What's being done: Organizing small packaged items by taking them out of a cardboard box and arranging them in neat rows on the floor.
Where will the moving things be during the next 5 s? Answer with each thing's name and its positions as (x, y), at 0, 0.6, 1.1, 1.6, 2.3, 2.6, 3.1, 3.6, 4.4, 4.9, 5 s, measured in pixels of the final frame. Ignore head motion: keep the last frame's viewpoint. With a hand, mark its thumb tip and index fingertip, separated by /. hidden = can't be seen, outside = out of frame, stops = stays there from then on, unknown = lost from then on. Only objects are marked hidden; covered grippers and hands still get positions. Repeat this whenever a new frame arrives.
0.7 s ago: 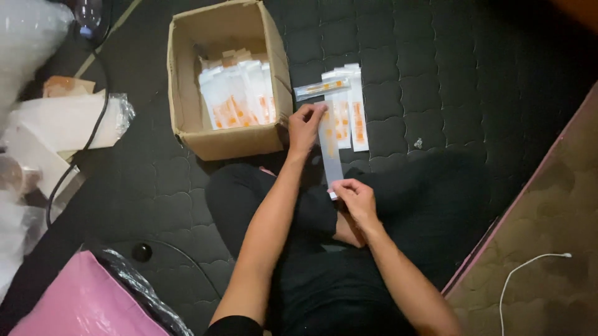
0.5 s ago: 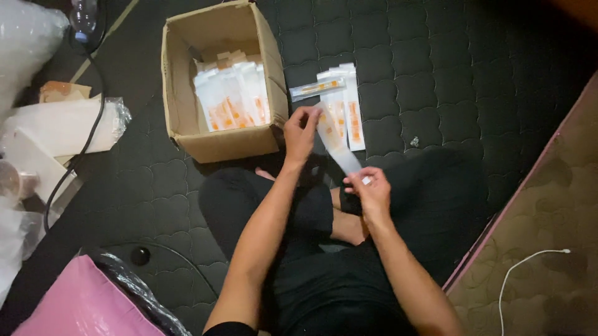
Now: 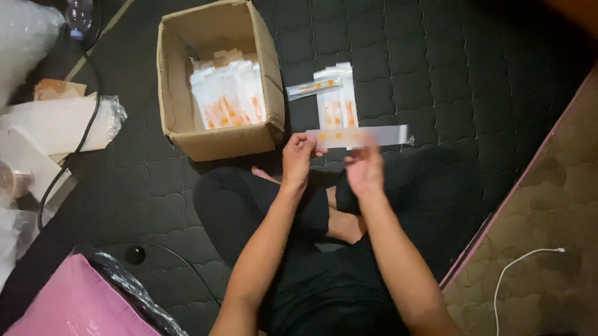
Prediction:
translucent plastic sleeve with orange print: (357, 137) (341, 136) (341, 132) (345, 132) (339, 147) (324, 159) (329, 149) (329, 149) (331, 149) (356, 143) (353, 143)
left hand: (313, 139)/(313, 137) (299, 142)/(300, 141) (293, 134)/(297, 135) (299, 138)/(301, 137) (323, 154)/(323, 140) (322, 124)/(320, 127) (319, 105)/(319, 108) (319, 107)/(320, 111) (318, 108)/(318, 111) (309, 144)/(309, 143) (312, 150)/(313, 150)
right hand: (370, 135)/(365, 140) (361, 131)/(365, 135) (374, 130)/(376, 133) (379, 128)/(381, 132) (340, 127)/(342, 126) (323, 138)/(325, 136) (335, 191)/(335, 187) (335, 192)/(335, 189) (340, 189)/(341, 187) (401, 149)/(390, 154) (342, 155)/(344, 151)

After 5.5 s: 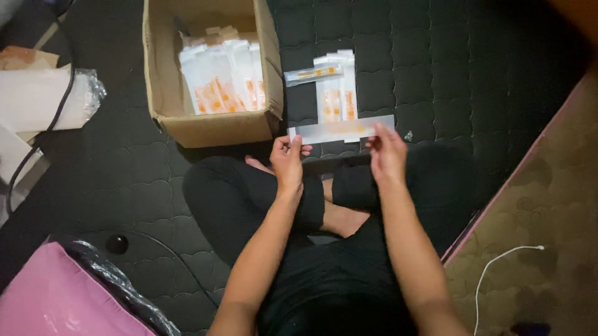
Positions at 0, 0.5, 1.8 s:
translucent plastic sleeve with orange print: (341, 130) (341, 131) (328, 139)
left hand: (297, 137)/(296, 138) (297, 138)/(296, 140) (323, 133)/(323, 132)
right hand: (379, 125)/(380, 127) (386, 126)/(382, 126) (333, 138)/(331, 136)

